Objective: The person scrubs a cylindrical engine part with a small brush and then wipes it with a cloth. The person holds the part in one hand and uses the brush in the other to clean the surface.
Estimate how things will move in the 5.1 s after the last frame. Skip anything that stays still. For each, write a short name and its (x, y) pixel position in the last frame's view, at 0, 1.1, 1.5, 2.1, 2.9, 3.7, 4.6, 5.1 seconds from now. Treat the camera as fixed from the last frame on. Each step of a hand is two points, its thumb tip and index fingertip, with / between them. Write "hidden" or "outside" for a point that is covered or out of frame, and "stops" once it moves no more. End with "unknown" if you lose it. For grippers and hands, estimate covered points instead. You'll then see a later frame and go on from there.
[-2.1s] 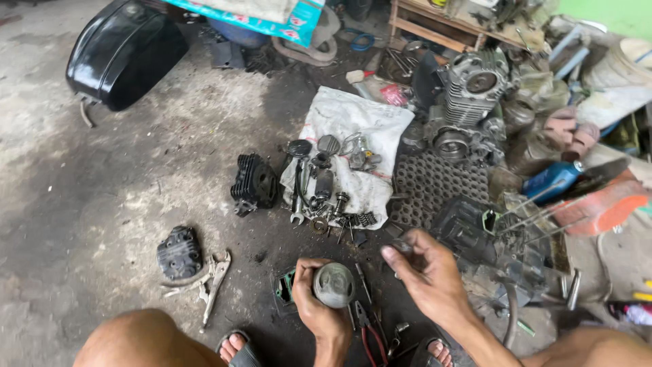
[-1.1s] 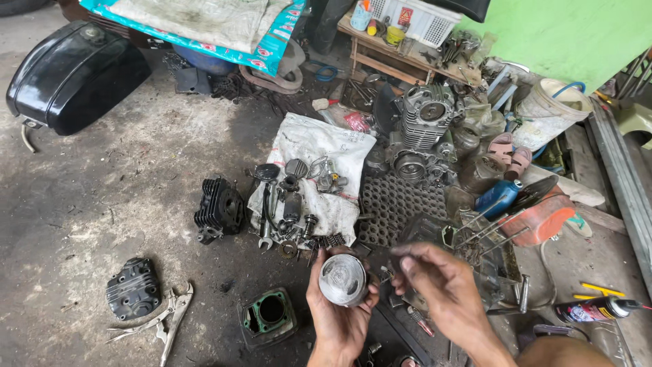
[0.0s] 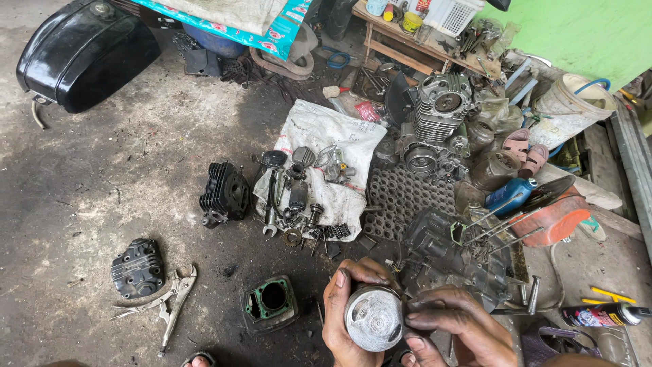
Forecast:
round aluminium piston: (374, 318) (362, 301) (361, 307) (363, 295) (396, 308) (378, 296) (329, 261) (317, 258)
small dark piece of sandpaper: (415, 328) (402, 313) (406, 316) (399, 304) (428, 258) (412, 285) hidden hidden
left hand: (340, 276)/(376, 288) (332, 263)/(364, 274) (332, 264)/(368, 277) (331, 258)/(360, 268) (390, 263)/(415, 260) (366, 252)/(396, 265) (317, 237)/(335, 241) (305, 234)/(323, 235)
right hand: (407, 334)/(410, 319) (399, 313)/(398, 301) (404, 321)/(399, 305) (404, 305)/(398, 292) (433, 273)/(440, 268) (413, 284)/(407, 278) (320, 321)/(327, 313) (320, 308)/(320, 314)

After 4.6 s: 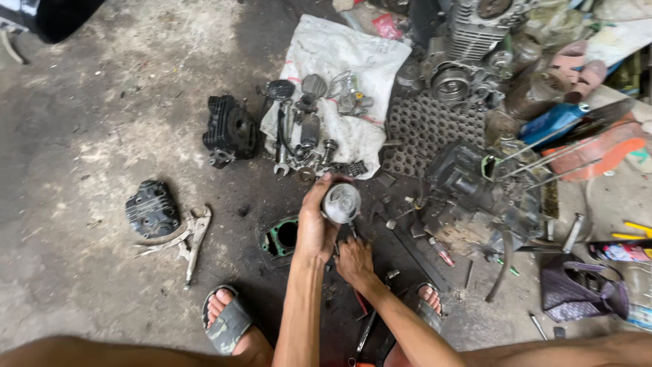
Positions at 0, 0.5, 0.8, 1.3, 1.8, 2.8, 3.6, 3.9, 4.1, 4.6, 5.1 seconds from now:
round aluminium piston: (341, 203) (328, 200) (325, 200) (376, 210) (464, 258) (395, 243) (367, 260) (366, 270) (369, 276) (363, 280) (356, 261)
thin flat-tipped metal scraper: (469, 275) (469, 275) (469, 275) (469, 275) (467, 276) (458, 284) (464, 308) (462, 321) (472, 334) (471, 332) (460, 305)
dark steel rod tool: hidden (334, 244) (352, 238) (374, 248) (374, 248) hidden hidden hidden hidden hidden hidden
left hand: (327, 177)/(349, 181) (313, 174)/(334, 174) (311, 174)/(332, 177) (366, 183)/(384, 191) (464, 231)/(473, 241) (373, 204)/(402, 211) (327, 231)/(364, 230) (323, 243)/(363, 241) (324, 251)/(363, 247) (319, 262)/(357, 250) (312, 240)/(351, 234)
right hand: (334, 258)/(341, 251) (333, 248)/(334, 253) (352, 243)/(350, 246) (415, 252)/(412, 260) (465, 279)/(472, 283) (466, 279)/(458, 267) (428, 280)/(430, 266) (429, 293)/(414, 259) (445, 341)/(429, 286) (426, 307)/(421, 297) (414, 286)/(411, 276)

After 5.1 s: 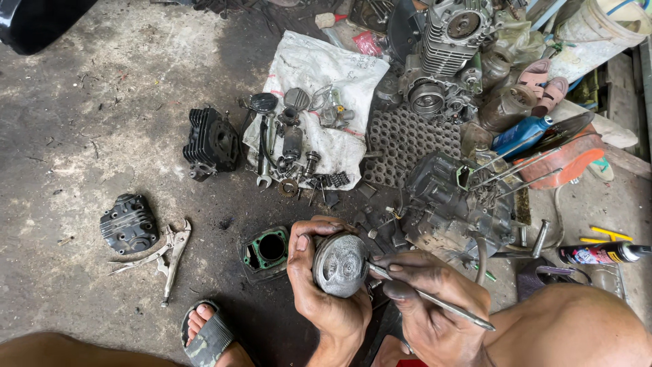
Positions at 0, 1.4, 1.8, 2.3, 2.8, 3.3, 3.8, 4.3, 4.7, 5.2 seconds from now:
round aluminium piston: (341, 265) (334, 253) (337, 250) (335, 246) (335, 249) (333, 246) (330, 249) (335, 250) (335, 253) (330, 257)
thin flat-tipped metal scraper: (430, 297) (420, 274) (424, 264) (416, 264) (417, 261) (415, 260) (408, 279) (420, 286) (424, 278) (417, 284)
left hand: (299, 246)/(335, 240) (298, 226)/(326, 227) (302, 223)/(329, 225) (303, 222)/(328, 224) (303, 222)/(329, 224) (301, 221)/(326, 221) (299, 223)/(326, 220) (303, 222)/(335, 222) (301, 231)/(328, 226) (295, 238)/(321, 230)
right hand: (394, 286)/(392, 278) (389, 272)/(383, 266) (386, 264)/(378, 259) (380, 263)/(371, 268) (384, 260)/(377, 260) (381, 265)/(376, 258) (373, 268)/(374, 261) (383, 278)/(377, 265) (383, 270)/(376, 267) (381, 274)/(380, 258)

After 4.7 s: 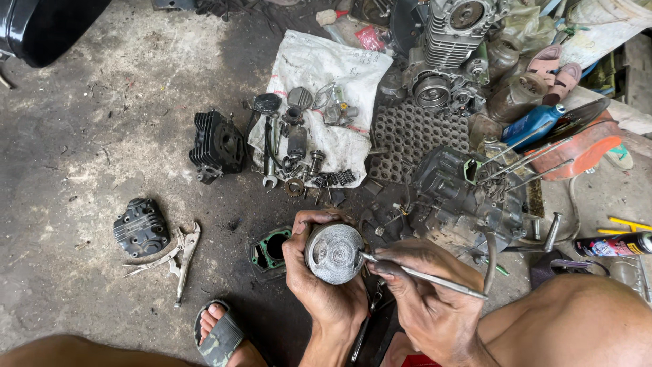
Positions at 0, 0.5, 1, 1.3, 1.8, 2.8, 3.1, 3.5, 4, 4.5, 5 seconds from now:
round aluminium piston: (335, 253) (330, 256) (344, 254) (340, 262) (341, 269) (336, 263) (332, 260) (335, 264) (343, 269) (385, 244) (377, 269)
thin flat-tipped metal scraper: (423, 276) (416, 282) (418, 283) (403, 302) (406, 301) (399, 294) (398, 293) (404, 292) (415, 291) (443, 257) (433, 292)
left hand: (300, 231)/(327, 226) (295, 239)/(321, 230) (313, 241)/(324, 233) (314, 244)/(319, 241) (313, 246)/(318, 244) (306, 244)/(312, 244) (304, 242)/(310, 240) (308, 243)/(315, 243) (312, 247)/(322, 246) (349, 257)/(372, 203) (338, 249)/(361, 241)
right hand: (382, 269)/(375, 266) (380, 272)/(379, 256) (380, 262)/(384, 252) (385, 288)/(378, 265) (378, 281)/(378, 272) (376, 278)/(372, 269) (375, 278)/(371, 270) (378, 277)/(374, 269) (390, 275)/(387, 260) (409, 235)/(408, 208) (423, 276)/(408, 239)

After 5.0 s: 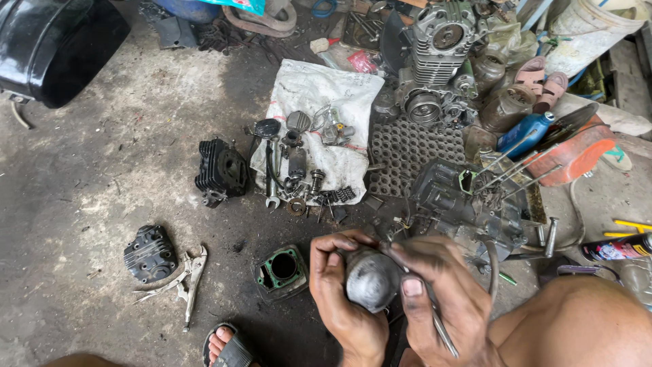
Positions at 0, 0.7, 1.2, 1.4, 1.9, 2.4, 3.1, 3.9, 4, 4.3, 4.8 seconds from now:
thin flat-tipped metal scraper: (423, 299) (421, 327) (416, 320) (417, 319) (419, 319) (408, 315) (415, 310) (424, 299) (413, 307) stops
left hand: (333, 262)/(355, 254) (335, 277)/(357, 269) (330, 276)/(355, 269) (332, 276)/(356, 271) (335, 272)/(359, 268) (333, 268)/(353, 262) (340, 259)/(361, 257) (343, 259)/(365, 256) (339, 257)/(360, 254) (334, 260)/(357, 256) (330, 265)/(352, 259)
right hand: (412, 284)/(398, 251) (399, 303)/(384, 302) (388, 305)/(372, 301) (388, 309)/(375, 303) (387, 299)/(390, 285) (376, 289)/(381, 284) (383, 283)/(389, 282) (387, 281)/(392, 282) (384, 282)/(386, 279) (383, 281)/(387, 281) (380, 287)/(386, 289)

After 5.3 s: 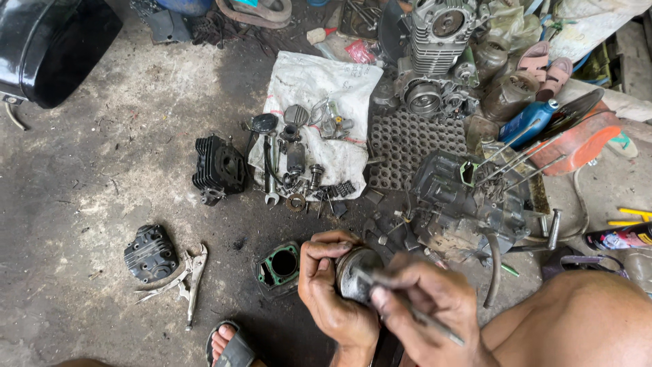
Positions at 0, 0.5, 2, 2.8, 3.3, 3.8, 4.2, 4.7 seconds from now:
round aluminium piston: (360, 275) (355, 279) (363, 281) (373, 286) (374, 289) (373, 289) (366, 283) (354, 287)
thin flat-tipped metal scraper: (410, 308) (407, 320) (420, 309) (429, 302) (434, 304) (431, 304) (419, 317) (435, 284)
left hand: (324, 271)/(347, 264) (323, 272)/(345, 265) (331, 272)/(349, 267) (337, 274)/(361, 268) (343, 273)/(367, 270) (343, 273)/(365, 271) (333, 273)/(356, 268) (319, 280)/(339, 270)
right hand: (376, 298)/(380, 296) (379, 293)/(374, 288) (392, 278)/(407, 313) (399, 273)/(428, 311) (402, 273)/(423, 306) (403, 270)/(426, 309) (394, 284)/(380, 263) (407, 263)/(407, 267)

